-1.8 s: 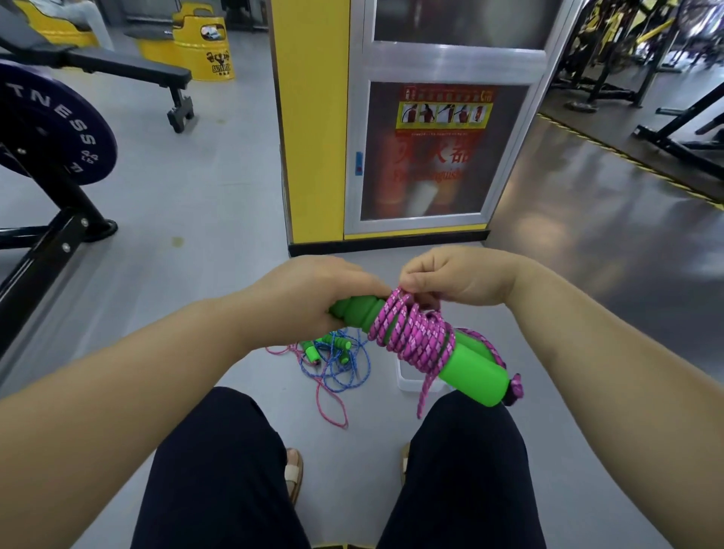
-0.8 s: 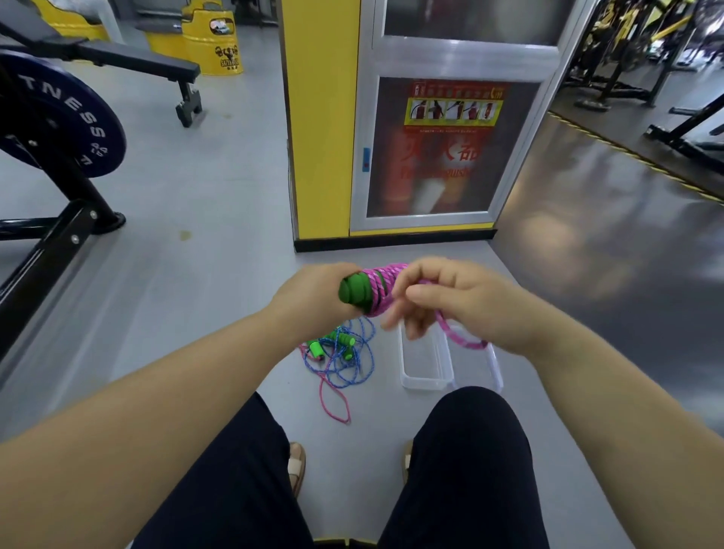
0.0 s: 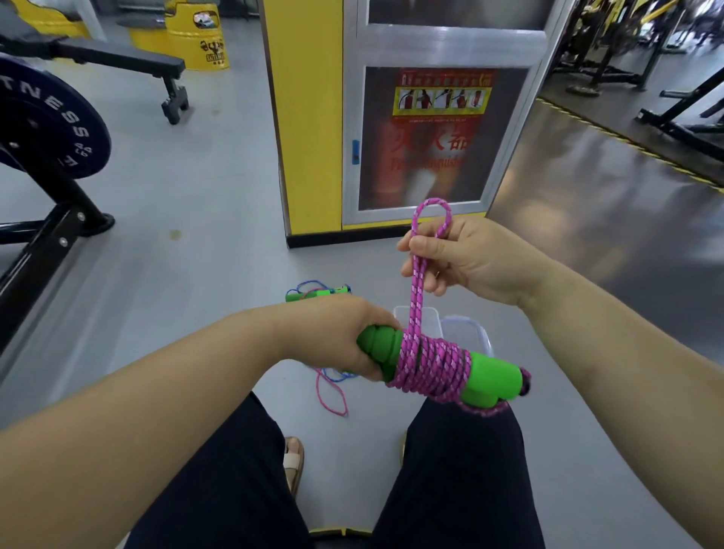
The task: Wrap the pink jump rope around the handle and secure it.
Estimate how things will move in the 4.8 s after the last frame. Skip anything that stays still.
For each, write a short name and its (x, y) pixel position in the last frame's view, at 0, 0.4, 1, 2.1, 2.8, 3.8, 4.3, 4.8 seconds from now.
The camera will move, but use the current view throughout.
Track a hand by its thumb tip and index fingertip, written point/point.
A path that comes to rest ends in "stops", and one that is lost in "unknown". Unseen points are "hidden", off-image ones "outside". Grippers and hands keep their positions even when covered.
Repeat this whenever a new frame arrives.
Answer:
pink jump rope with green handles: (436, 368) (452, 306) (394, 261) (384, 234) (385, 233) (382, 232) (378, 238) (374, 242)
left hand: (388, 377)/(409, 345) (390, 347)/(409, 307) (379, 300)/(372, 272) (367, 265)/(381, 263) (389, 272)/(375, 248) (390, 279)/(376, 250) (388, 282)/(373, 253) (386, 291)/(368, 257)
right hand: (407, 243)/(398, 253) (415, 272)/(402, 272) (393, 321)/(388, 318) (442, 309)/(439, 311) (387, 283)/(386, 273) (408, 262)/(403, 260) (401, 262)/(396, 258) (390, 263)/(389, 257)

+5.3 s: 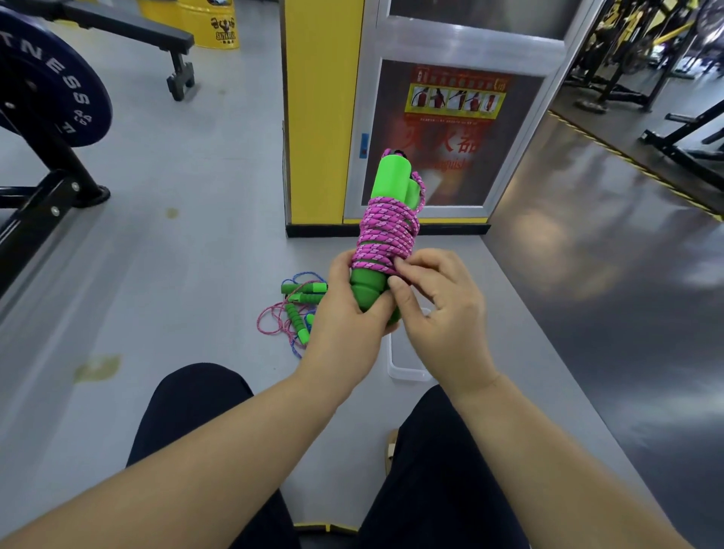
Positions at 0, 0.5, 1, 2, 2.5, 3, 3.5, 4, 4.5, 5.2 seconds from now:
pink jump rope with green handles: (387, 234) (388, 241) (394, 260) (357, 244) (338, 251) (339, 238) (366, 236) (372, 233) (393, 249) (381, 248)
left hand: (398, 283)/(380, 247) (401, 293)/(382, 249) (400, 308)/(389, 274) (400, 299)/(362, 259) (381, 263)/(389, 262) (388, 254)/(393, 251) (400, 273)/(390, 250) (385, 277)/(393, 260) (416, 278)/(423, 278) (400, 277)/(403, 268)
right hand: (395, 274)/(395, 259) (394, 278)/(394, 272) (398, 284)/(399, 295) (382, 276)/(381, 269) (378, 272)/(386, 270) (385, 259)/(391, 263) (396, 264)/(402, 273) (397, 275)/(408, 280) (425, 292)/(427, 290) (420, 269)/(420, 258)

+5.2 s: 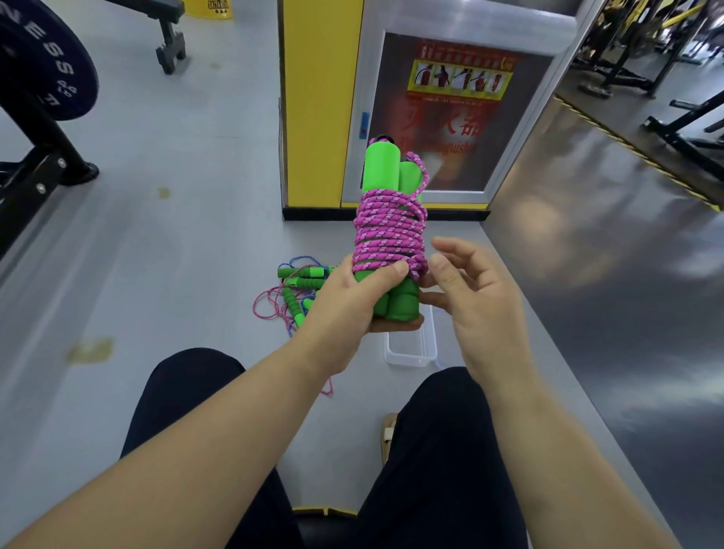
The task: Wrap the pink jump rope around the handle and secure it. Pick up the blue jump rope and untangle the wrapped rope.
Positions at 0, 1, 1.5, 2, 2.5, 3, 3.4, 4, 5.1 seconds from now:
pink jump rope with green handles: (389, 232) (391, 285) (364, 365) (354, 361) stops
blue jump rope with green handles: hidden (326, 296) (326, 296) (326, 296) (321, 298) (345, 259) (328, 272) (305, 245) (300, 244)
left hand: (407, 263)/(409, 253) (374, 287)/(372, 304) (312, 343)/(307, 355) (312, 340)/(306, 345) (309, 340)/(308, 346) (339, 287)/(340, 295) (333, 298)/(335, 302) (309, 252)/(307, 259) (305, 250)/(300, 250)
right hand: (428, 255)/(428, 243) (393, 277)/(377, 280) (362, 363)/(364, 370) (362, 359)/(371, 354) (335, 314)/(340, 312) (367, 269)/(365, 274) (334, 303)/(333, 302) (357, 269)/(351, 277) (357, 270)/(361, 277)

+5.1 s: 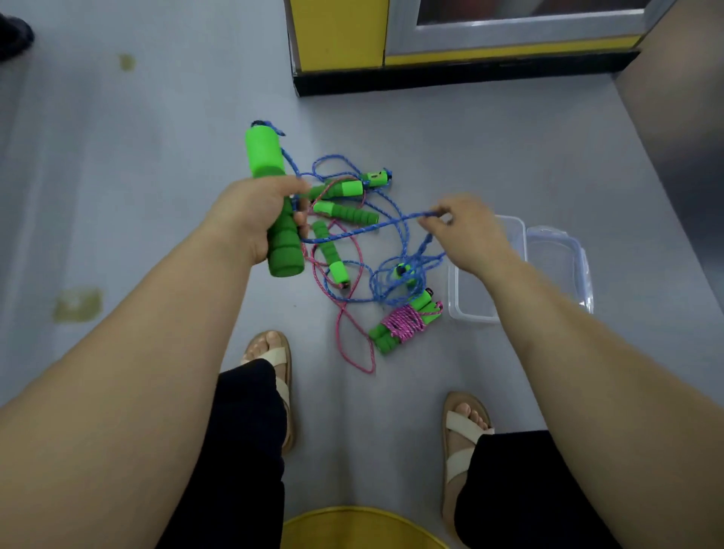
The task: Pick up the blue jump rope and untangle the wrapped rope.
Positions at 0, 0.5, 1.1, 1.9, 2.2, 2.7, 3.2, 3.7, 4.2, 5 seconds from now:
blue jump rope with green handles: (283, 209) (334, 196) (277, 205) (377, 245) (352, 227) (286, 206) (411, 215) (401, 219) (438, 205) (422, 193)
left hand: (315, 186)/(304, 189) (364, 193)/(365, 184) (284, 165)/(280, 171) (395, 292)/(372, 260) (355, 265)/(338, 239) (307, 195)/(298, 198) (421, 237)/(412, 205) (397, 167)/(407, 185) (357, 152)/(341, 199) (414, 186)/(414, 174)
right hand: (420, 214)/(426, 222) (427, 242)/(431, 216) (404, 192)/(407, 207) (490, 140)/(474, 150) (470, 164)/(458, 157) (500, 171)/(524, 154) (418, 189)/(433, 177) (410, 214)/(418, 184) (481, 187)/(488, 179) (460, 137)/(470, 164)

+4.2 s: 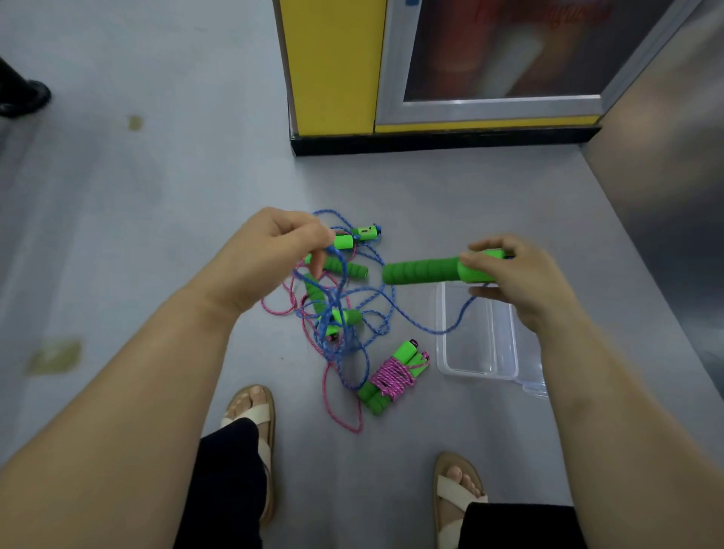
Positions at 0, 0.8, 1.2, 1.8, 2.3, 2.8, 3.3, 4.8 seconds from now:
blue jump rope with green handles: (419, 277) (404, 263) (309, 250) (368, 306) (309, 303) (334, 258) (315, 259) (358, 266)
left hand: (343, 233)/(327, 273) (397, 258)/(397, 244) (329, 240)/(323, 247) (397, 278)/(399, 287) (332, 289)/(324, 298) (365, 250)/(358, 255) (341, 245)/(347, 248) (382, 257)/(382, 250)
right hand: (460, 255)/(467, 247) (438, 213)/(449, 236) (435, 318)/(438, 328) (381, 293)/(387, 312) (431, 300)/(437, 314) (430, 236)/(438, 249) (387, 285)/(388, 306) (405, 280)/(402, 290)

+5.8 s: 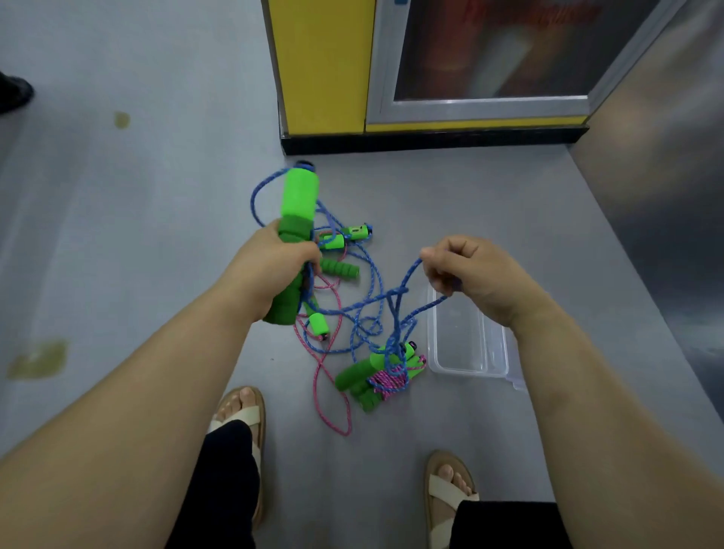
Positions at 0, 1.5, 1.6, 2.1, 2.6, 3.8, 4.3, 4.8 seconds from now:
blue jump rope with green handles: (301, 255) (370, 307) (368, 316) (381, 330) (402, 307) (394, 340) (326, 279) (112, 291)
left hand: (315, 260)/(314, 249) (374, 337)/(380, 318) (384, 365)/(391, 324) (389, 364)/(389, 320) (400, 301)/(399, 302) (401, 378)/(404, 327) (353, 284)/(353, 292) (220, 251)/(190, 274)
right hand: (414, 252)/(430, 272) (362, 318)/(350, 248) (374, 339)/(352, 262) (383, 357)/(348, 280) (397, 331)/(372, 259) (405, 360)/(392, 323) (427, 306)/(413, 295) (348, 522)/outside

